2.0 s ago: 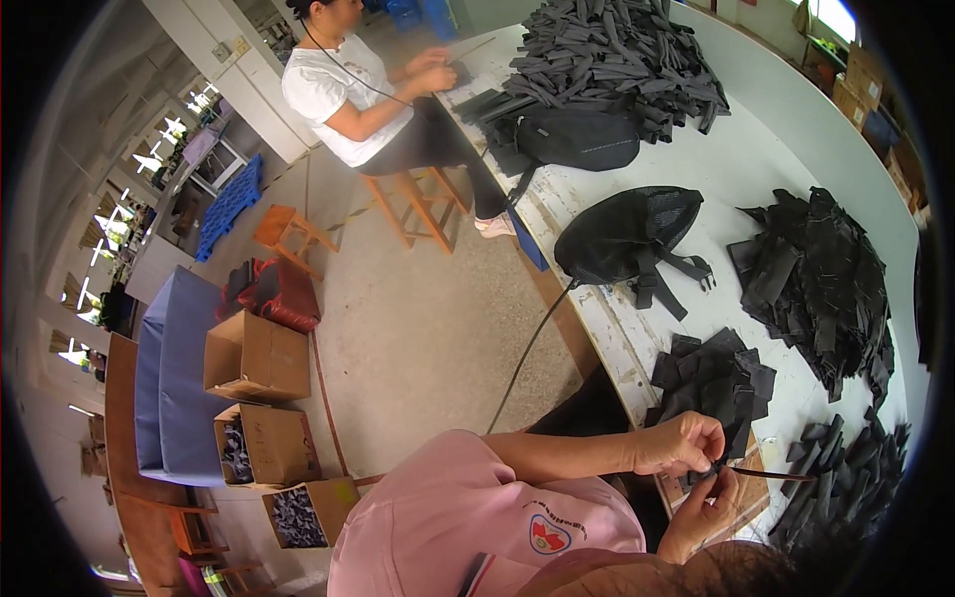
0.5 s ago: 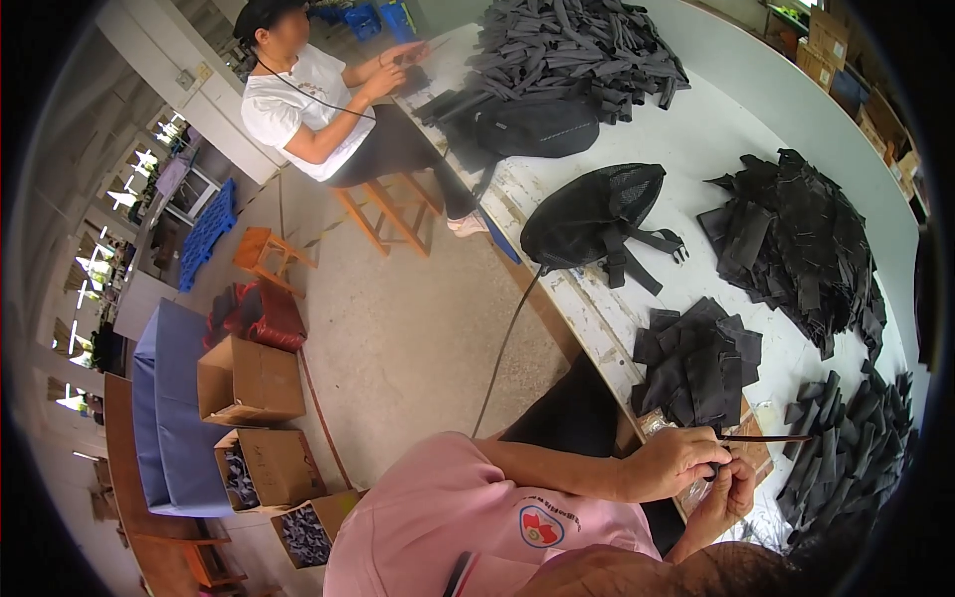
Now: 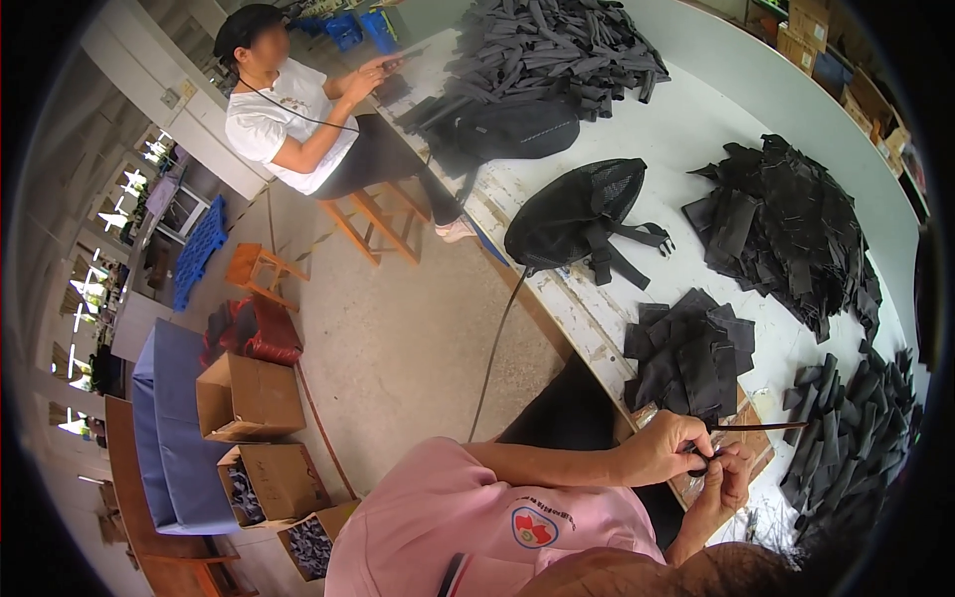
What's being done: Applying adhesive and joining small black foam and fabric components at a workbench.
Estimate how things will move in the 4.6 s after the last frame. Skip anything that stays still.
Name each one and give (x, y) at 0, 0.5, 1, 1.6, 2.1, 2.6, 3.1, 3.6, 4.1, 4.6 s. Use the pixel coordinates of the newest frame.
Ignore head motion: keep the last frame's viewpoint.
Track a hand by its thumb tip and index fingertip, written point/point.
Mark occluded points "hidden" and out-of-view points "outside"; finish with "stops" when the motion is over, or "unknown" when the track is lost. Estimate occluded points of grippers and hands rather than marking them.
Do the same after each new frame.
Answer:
black fabric sleeve: (701, 460) (641, 482) (718, 404) (710, 404) (710, 397) (719, 407) (708, 404) (737, 408) (845, 359) (845, 359)
black fabric sleeve: hidden hidden hidden hidden hidden hidden hidden hidden (698, 323) (701, 432)
left hand: (700, 465)/(701, 457) (689, 469)/(710, 454) (752, 397)/(770, 392) (736, 404)/(748, 382) (747, 406)/(751, 395) (760, 438)/(764, 431) (766, 386)/(773, 384) (767, 398)/(774, 389) (703, 330)/(694, 308) (693, 421)/(696, 410)
right hand: (716, 458)/(712, 468) (693, 468)/(683, 476) (771, 423)/(753, 436) (754, 422)/(739, 433) (734, 430)/(750, 433) (729, 430)/(726, 436) (729, 423)/(735, 441) (767, 438)/(761, 447) (748, 466)/(714, 468) (696, 465)/(723, 459)

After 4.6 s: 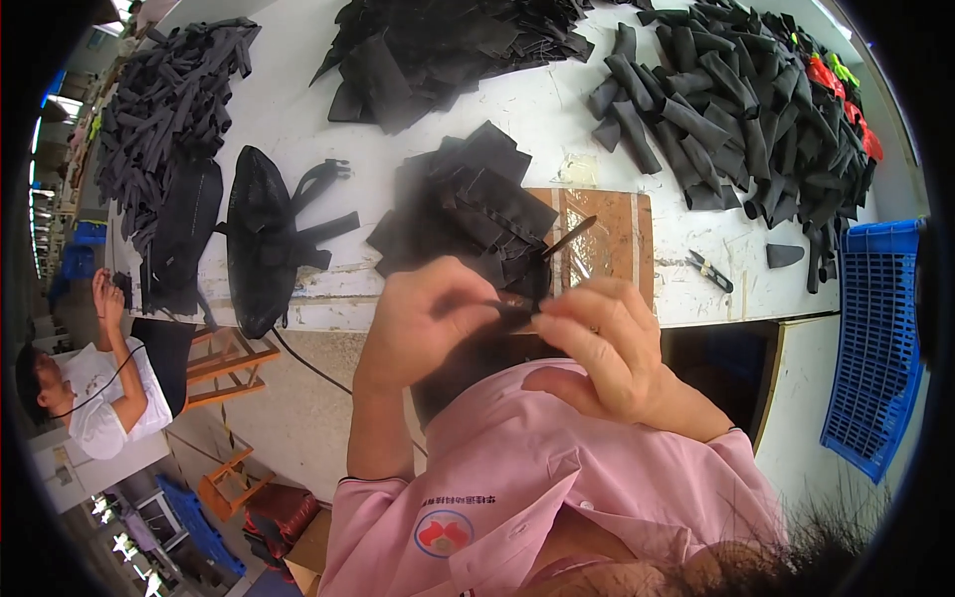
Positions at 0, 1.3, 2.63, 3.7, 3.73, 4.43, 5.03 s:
black fabric sleeve: (504, 310) (504, 339) (548, 337) (545, 289) (548, 290) (598, 186) (598, 226)
left hand: (490, 304)/(480, 294) (479, 337)/(472, 333) (533, 354)/(539, 312) (533, 294)/(533, 273) (533, 299)/(534, 271) (568, 162)/(574, 157) (553, 228)/(559, 211)
right hand: (537, 342)/(553, 318) (517, 356)/(525, 323) (553, 303)/(554, 312) (561, 268)/(567, 280) (563, 267)/(567, 280) (615, 174)/(605, 189) (596, 226)/(592, 213)

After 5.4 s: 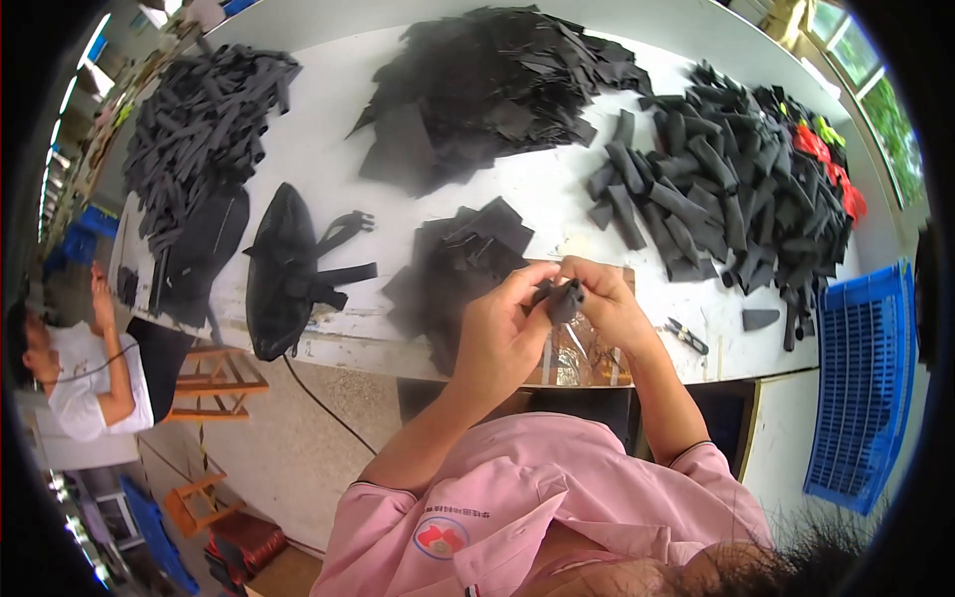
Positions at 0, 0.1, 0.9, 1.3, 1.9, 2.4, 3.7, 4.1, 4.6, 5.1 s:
black fabric sleeve: (561, 301) (563, 301) (570, 299) (562, 301) (581, 300) (573, 297) (612, 281) stops
left hand: (554, 305)/(555, 271) (556, 308)/(560, 272) (550, 296)/(553, 284) (550, 296)/(543, 280) (591, 312)/(585, 298) (587, 314)/(581, 281) (604, 280)/(594, 269) stops
right hand: (559, 283)/(558, 296) (560, 283)/(560, 298) (560, 330)/(572, 280) (556, 327)/(576, 303) (552, 323)/(557, 312) (548, 317)/(543, 304) (559, 297)/(554, 298) stops

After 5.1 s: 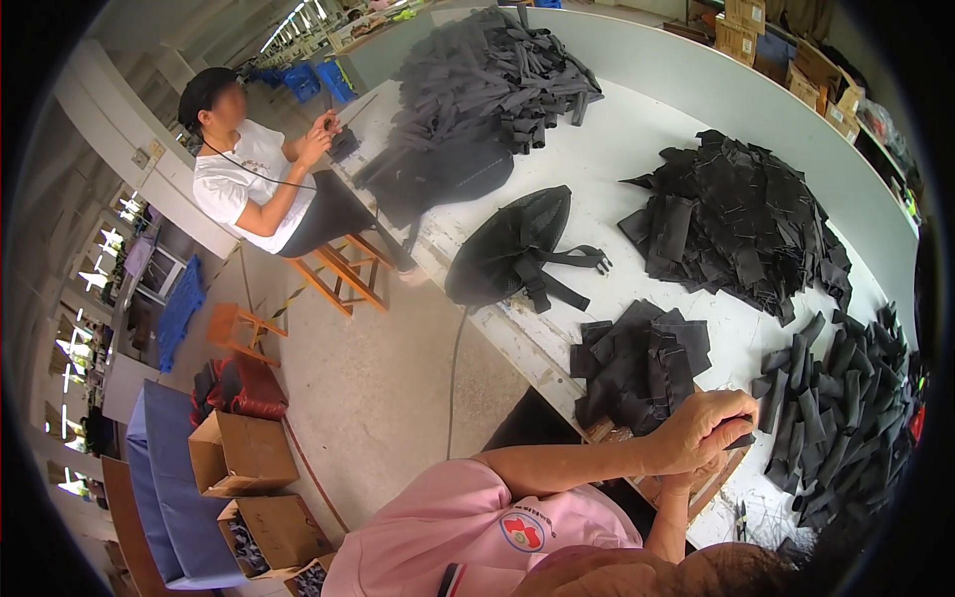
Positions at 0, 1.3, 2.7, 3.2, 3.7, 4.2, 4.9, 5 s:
black fabric sleeve: (740, 440) (721, 416) hidden hidden hidden hidden hidden hidden
black fabric sleeve: hidden hidden (631, 326) (628, 332) (670, 451) (677, 444) (664, 461) (659, 461)
left hand: (747, 427)/(747, 420) (725, 391)/(727, 393) (638, 334)/(625, 319) (631, 324)/(627, 298) (640, 442)/(653, 413) (648, 452)/(652, 434) (645, 431)/(644, 421) (648, 440)/(644, 433)
right hand: (699, 422)/(691, 420) (708, 426)/(704, 428) (726, 474)/(730, 471) (716, 483)/(718, 480) (679, 452)/(672, 456) (663, 451)/(658, 452) (650, 465)/(664, 465) (649, 469)/(666, 467)

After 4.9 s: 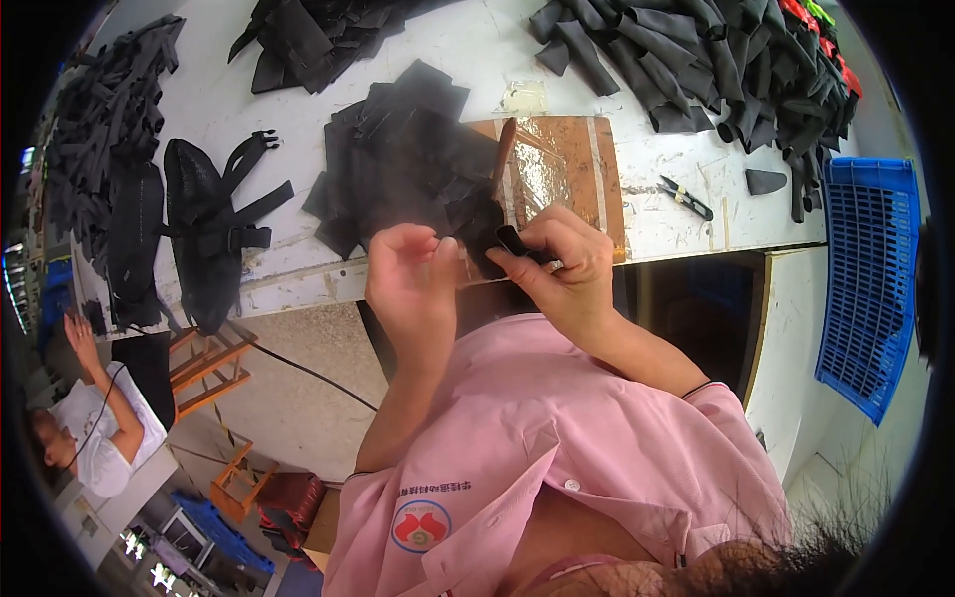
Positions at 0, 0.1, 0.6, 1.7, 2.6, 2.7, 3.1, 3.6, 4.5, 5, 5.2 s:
black fabric sleeve: (515, 243) (510, 249) (502, 265) (533, 248) (518, 229) (523, 234) (585, 293) (537, 135) (544, 149) stops
left hand: (451, 242)/(437, 236) (460, 254)/(449, 251) (485, 268)/(480, 268) (515, 268)/(512, 234) (506, 229)/(499, 219) (509, 235)/(502, 221) (558, 288)/(598, 233) (489, 122)/(502, 109) (493, 156)/(498, 148) (503, 168)/(504, 155) (494, 158)/(495, 145)
right hand: (503, 262)/(519, 249) (510, 265)/(524, 249) (500, 309)/(515, 255) (536, 227)/(536, 237) (532, 215)/(538, 228) (538, 215)/(541, 231) (598, 231)/(596, 233) (545, 117)/(534, 127) (542, 136)/(538, 153) (538, 151)/(534, 147) (538, 137)/(531, 143)

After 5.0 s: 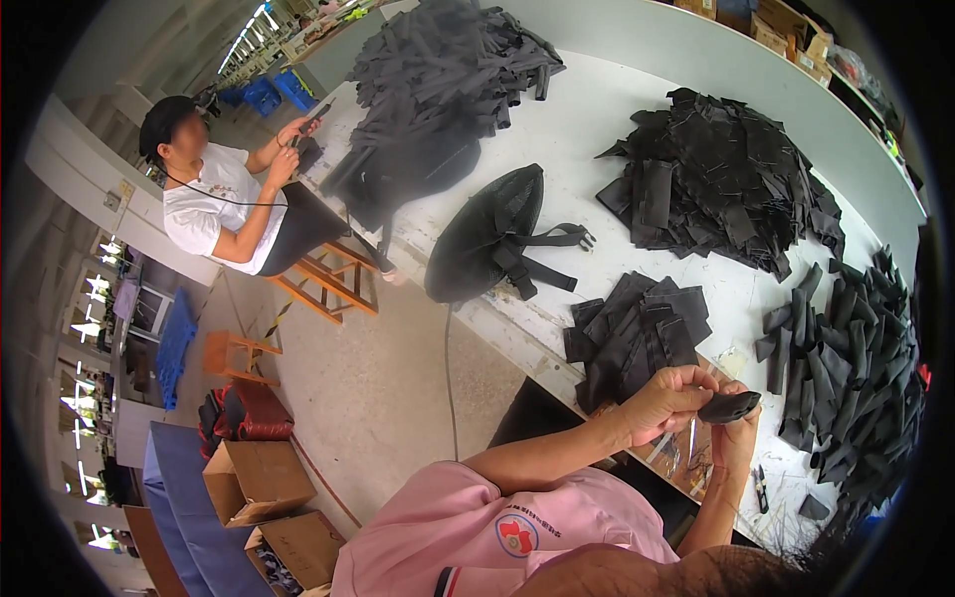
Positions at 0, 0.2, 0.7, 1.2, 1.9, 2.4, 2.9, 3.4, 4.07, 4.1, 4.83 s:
black fabric sleeve: (728, 406) (728, 403) (712, 405) (713, 394) (711, 398) (712, 394) (699, 395) (719, 387) (771, 367) stops
left hand: (709, 396)/(712, 389) (710, 387)/(713, 381) (695, 397)/(700, 389) (717, 392)/(721, 383) (728, 420)/(727, 407) (727, 411)/(731, 396) (701, 360)/(711, 357) (706, 375)/(712, 367) (519, 310)/(518, 311) stops
right hand: (725, 400)/(723, 396) (729, 392)/(723, 392) (718, 382)/(710, 393) (711, 413)/(728, 404) (693, 406)/(697, 410) (688, 406)/(694, 405) (689, 403)/(707, 415) (704, 413)/(720, 414) (785, 392)/(778, 388) (783, 391)/(775, 389) unknown

